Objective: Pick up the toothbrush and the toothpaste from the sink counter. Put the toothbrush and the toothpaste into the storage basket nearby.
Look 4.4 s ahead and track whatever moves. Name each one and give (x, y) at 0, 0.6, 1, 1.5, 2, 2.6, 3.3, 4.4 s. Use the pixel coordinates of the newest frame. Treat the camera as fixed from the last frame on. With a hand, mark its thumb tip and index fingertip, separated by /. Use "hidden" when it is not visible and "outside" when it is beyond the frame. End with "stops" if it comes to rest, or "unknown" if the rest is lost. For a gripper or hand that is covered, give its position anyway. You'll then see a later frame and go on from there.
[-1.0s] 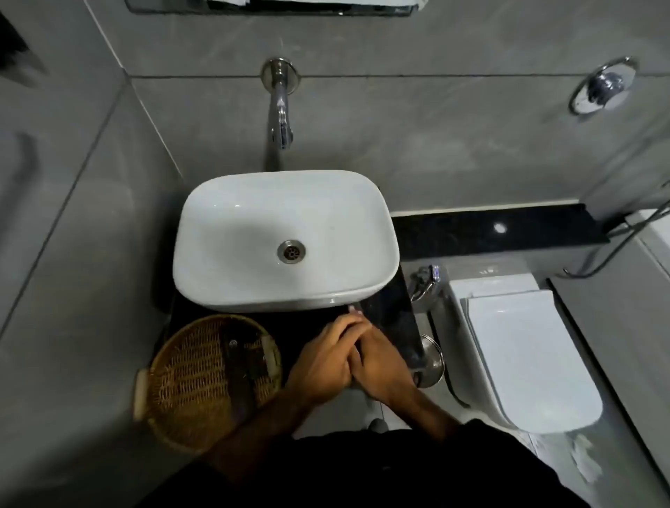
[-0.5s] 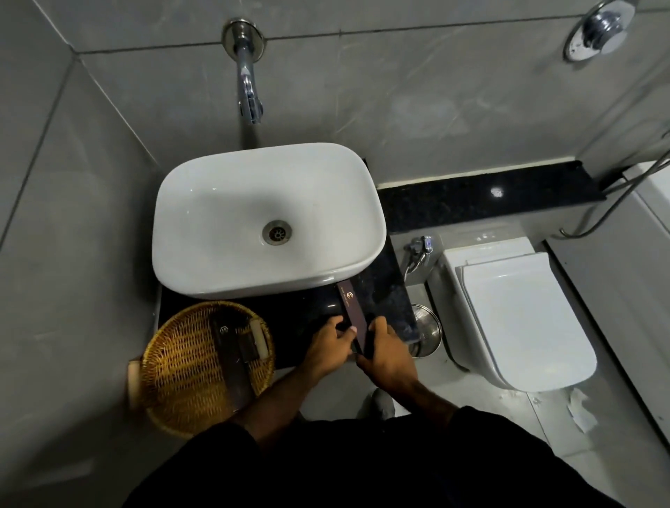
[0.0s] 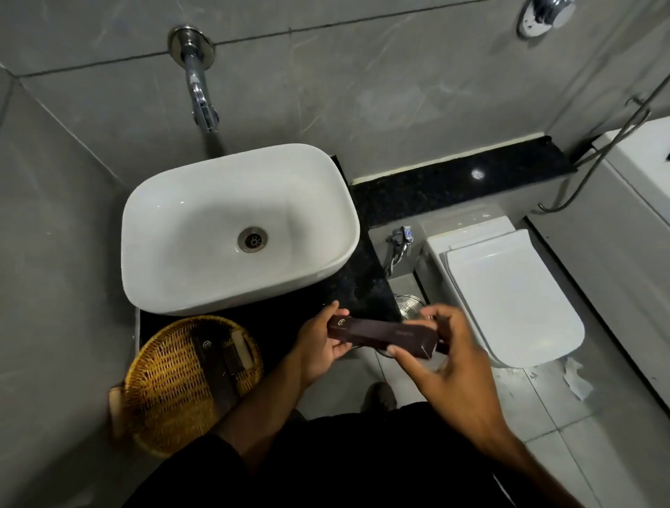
long dark brown box: (382, 334) (404, 310) (464, 301) (406, 337) (475, 310) hidden hidden hidden
white toothbrush: hidden hidden hidden (335, 327) (345, 356) (372, 373) (240, 436) (180, 372)
small blue and red toothpaste: hidden hidden hidden hidden (372, 351) (359, 369) (168, 380) (164, 378)
left hand: (339, 305)/(347, 315) (368, 326)/(379, 329) (366, 336)/(372, 347) (371, 334)/(372, 342) (386, 337)/(390, 352) (356, 345)/(363, 361) (130, 363)/(163, 358) (165, 379)/(162, 374)
right hand: (388, 354)/(418, 316) (388, 329)/(410, 281) (440, 333)/(492, 249) (438, 386)/(458, 362) (445, 327)/(452, 321) (397, 338)/(398, 358) (240, 441)/(229, 443) (185, 389)/(196, 382)

